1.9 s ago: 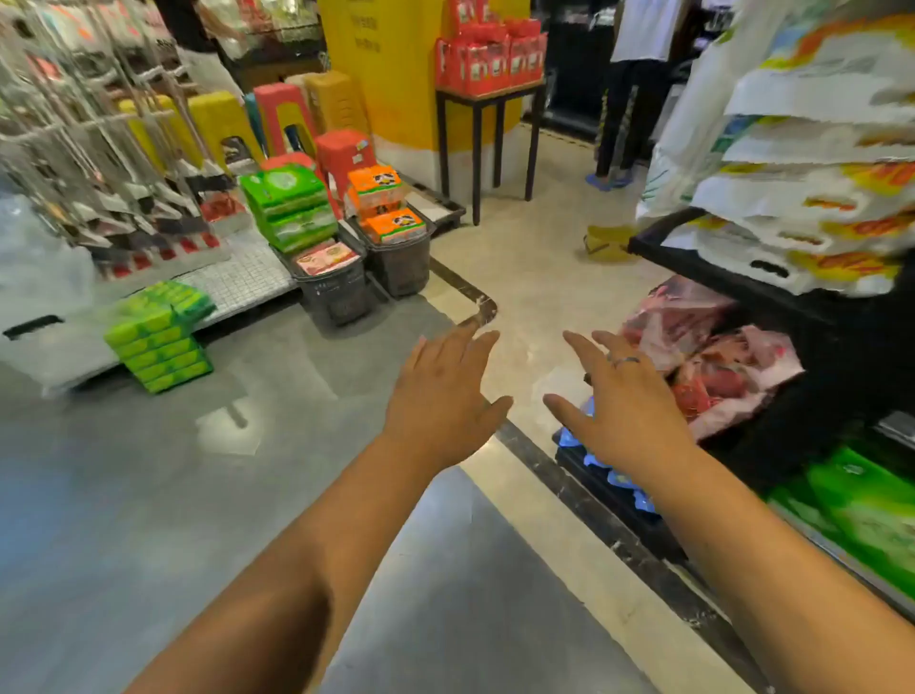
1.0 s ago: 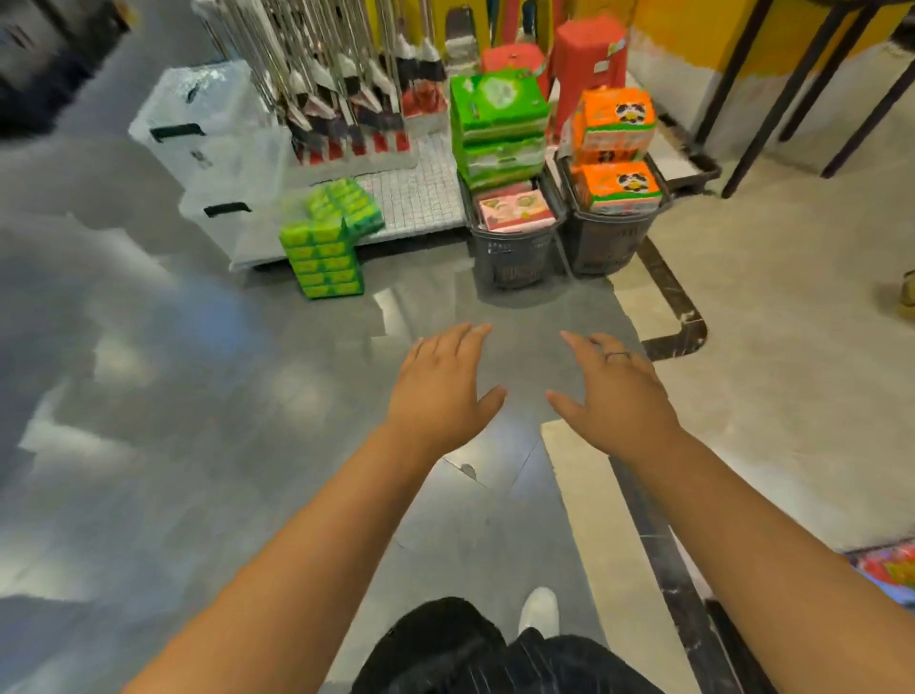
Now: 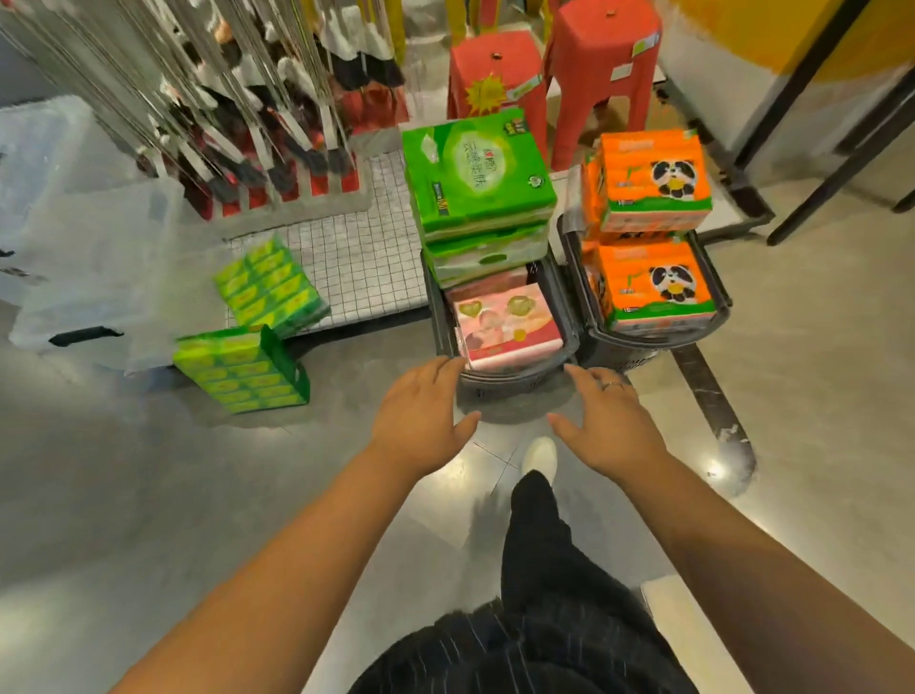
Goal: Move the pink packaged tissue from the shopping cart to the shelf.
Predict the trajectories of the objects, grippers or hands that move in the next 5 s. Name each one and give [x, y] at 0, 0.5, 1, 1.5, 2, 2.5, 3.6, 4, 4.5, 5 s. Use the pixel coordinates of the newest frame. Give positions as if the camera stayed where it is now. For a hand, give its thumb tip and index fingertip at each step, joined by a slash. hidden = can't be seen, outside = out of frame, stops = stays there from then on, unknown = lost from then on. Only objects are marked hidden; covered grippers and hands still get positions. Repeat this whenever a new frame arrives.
black shopping basket with pink and green tissue packs: [500, 312] [500, 312] [500, 312] [489, 340] [492, 339] [494, 336] [533, 434] outside outside hidden
left hand: [483, 391]/[465, 335] [474, 296]/[456, 271] [461, 319]/[438, 302] [442, 319]/[433, 299] [433, 307]/[434, 290] [430, 304]/[431, 283] [475, 302]/[505, 265] [575, 630]/[650, 629] outside unknown
right hand: [551, 394]/[571, 345] [540, 297]/[547, 271] [536, 311]/[548, 289] [522, 317]/[535, 298] [533, 316]/[544, 296] [544, 313]/[549, 287] [641, 540]/[706, 531] outside unknown

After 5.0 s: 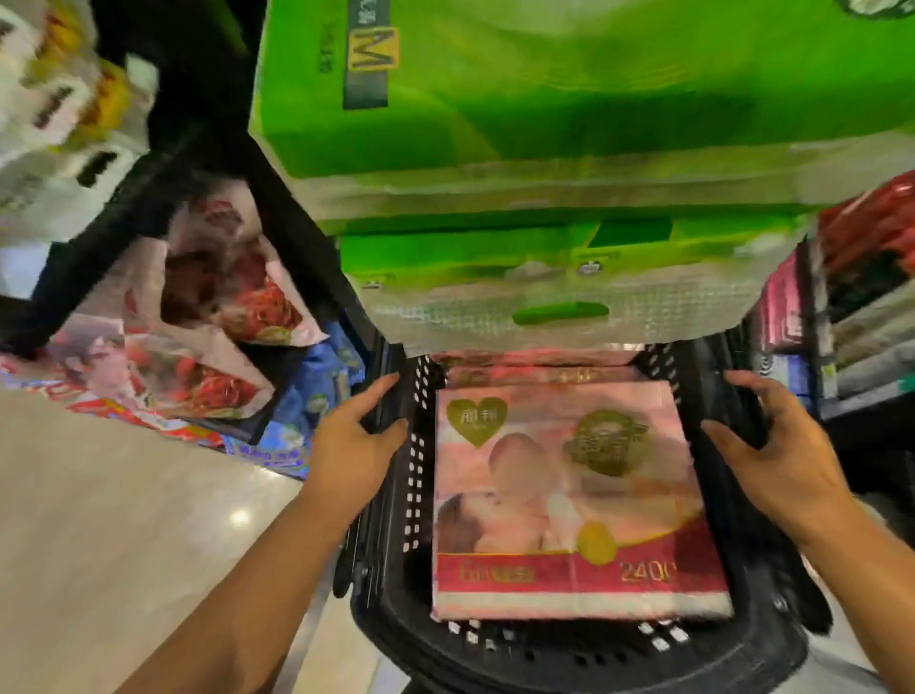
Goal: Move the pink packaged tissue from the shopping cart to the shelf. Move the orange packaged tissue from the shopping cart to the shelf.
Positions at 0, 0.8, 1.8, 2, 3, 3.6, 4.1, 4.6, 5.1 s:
black shopping basket with pink and green tissue packs: [569, 465] [605, 87] [570, 42] [556, 65] [530, 104] [537, 76] [537, 76] [537, 76] hidden
left hand: [409, 404]/[402, 355] [512, 51]/[514, 24] [518, 26]/[522, 7] [509, 49]/[512, 34] [491, 93]/[492, 79] [525, 52]/[522, 35] outside [660, 18]/[710, 14] [638, 212]/[705, 231]
right hand: [703, 409]/[714, 360] [683, 49]/[698, 30] [611, 31]/[620, 22] [593, 57]/[601, 47] [562, 100]/[571, 87] [573, 62]/[589, 58] outside [659, 56]/[700, 72] [607, 236]/[625, 285]

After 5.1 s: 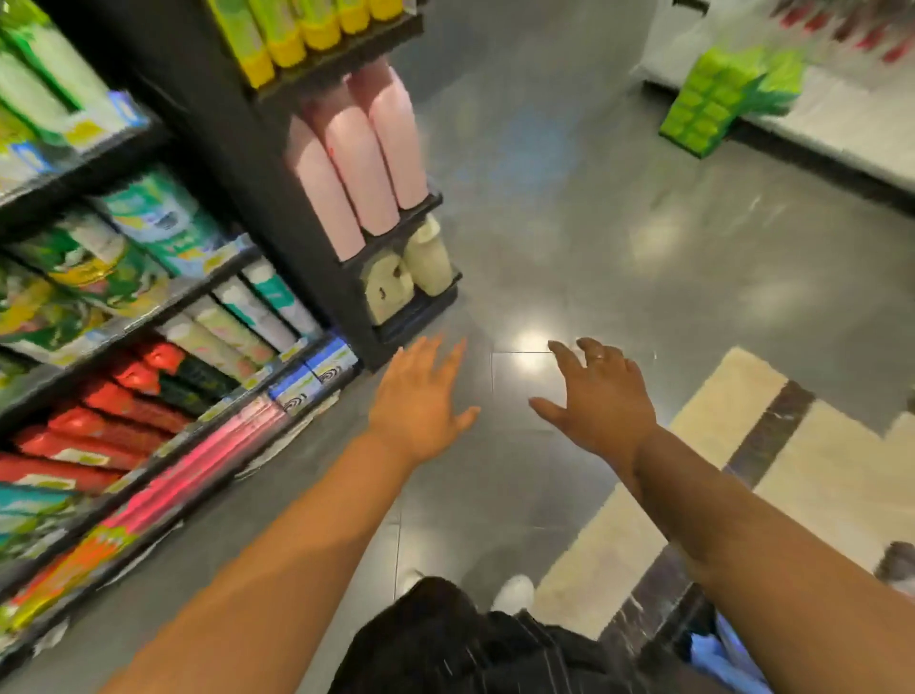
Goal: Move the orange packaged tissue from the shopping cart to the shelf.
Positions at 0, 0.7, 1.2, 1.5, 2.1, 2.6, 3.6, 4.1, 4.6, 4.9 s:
left hand: [480, 400]/[461, 328] [852, 178]/[880, 138] outside outside outside outside outside outside outside outside
right hand: [530, 391]/[555, 331] [880, 202]/outside outside outside outside outside outside outside outside outside

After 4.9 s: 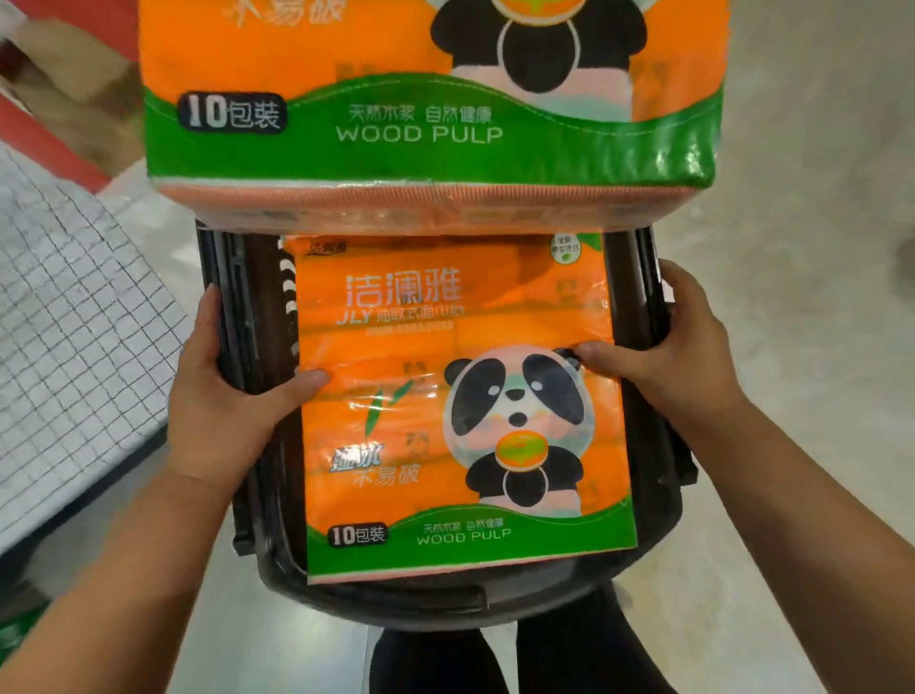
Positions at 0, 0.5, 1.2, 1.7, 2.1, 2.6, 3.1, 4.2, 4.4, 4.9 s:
black shopping basket with orange tissue packs: [455, 379] [524, 467] outside outside outside outside outside outside outside outside
orange panda tissue pack: [433, 79] hidden hidden hidden hidden hidden hidden hidden hidden outside
right hand: [586, 350]/[648, 258] outside unknown

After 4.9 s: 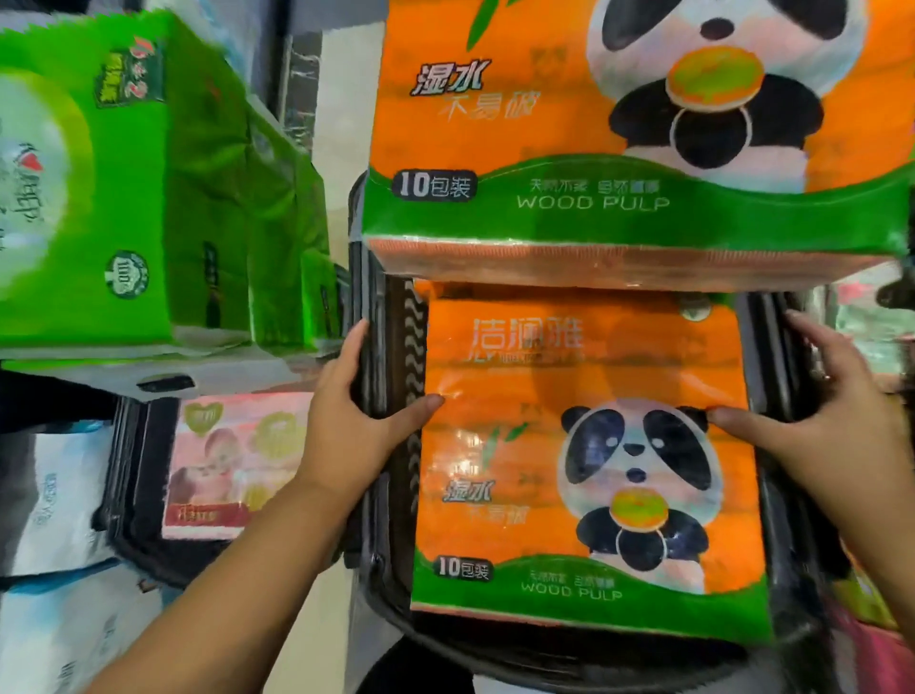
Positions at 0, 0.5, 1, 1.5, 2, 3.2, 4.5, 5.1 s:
black shopping basket with orange tissue packs: [586, 436] [568, 426] [553, 425] [536, 439] [536, 439] [536, 439] hidden hidden
orange panda tissue pack: [650, 93] [583, 200] [565, 196] [560, 117] [567, 134] hidden hidden hidden
left hand: [440, 391]/[364, 312] [465, 376]/[410, 319] [462, 370]/[389, 314] [489, 297]/[407, 204] [511, 235]/[434, 150] unknown
right hand: [711, 412]/[779, 299] [635, 390]/[686, 319] [622, 381]/[667, 320] [668, 319]/[718, 274] [592, 229]/[686, 137] unknown

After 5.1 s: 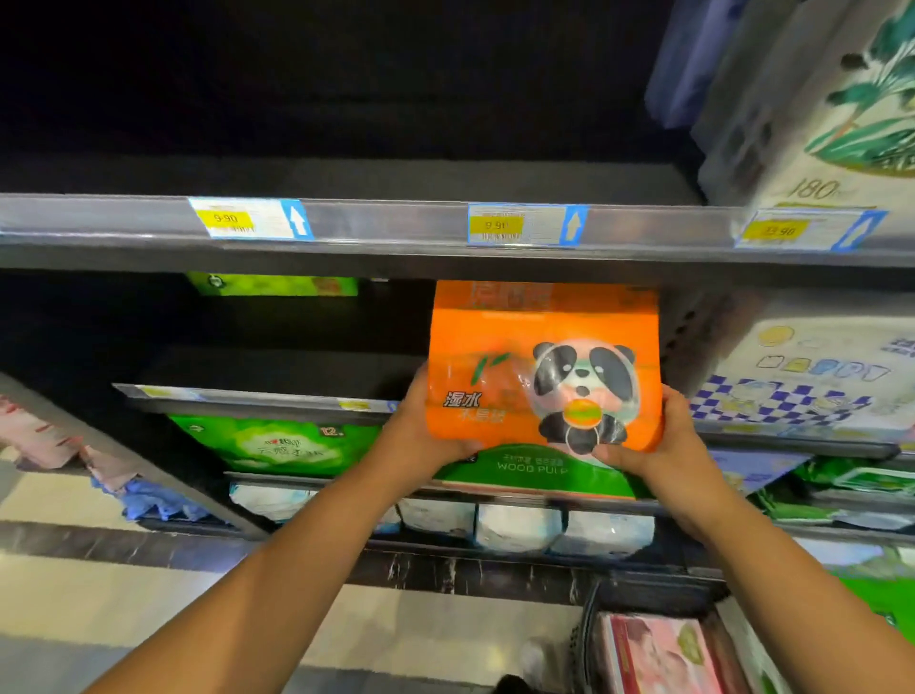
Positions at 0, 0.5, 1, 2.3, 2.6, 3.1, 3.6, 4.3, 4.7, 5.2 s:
orange panda tissue pack: [543, 384] [555, 350] [558, 340] [566, 322] [570, 310] [580, 280] [581, 260] [579, 242] [580, 239] [589, 240]
left hand: [485, 441]/[462, 366] [503, 398]/[470, 324] [507, 378]/[472, 312] [508, 379]/[470, 327] [508, 375]/[481, 339] [516, 341]/[486, 308] [520, 323]/[488, 291] [514, 301]/[500, 272] [526, 306]/[503, 265] [541, 316]/[535, 269]
right hand: [597, 447]/[636, 381] [599, 396]/[635, 334] [604, 380]/[636, 336] [588, 383]/[643, 344] [582, 388]/[599, 372] [573, 359]/[577, 348] [583, 337]/[578, 314] [574, 332]/[576, 297] [568, 333]/[575, 295] [563, 327]/[575, 289]

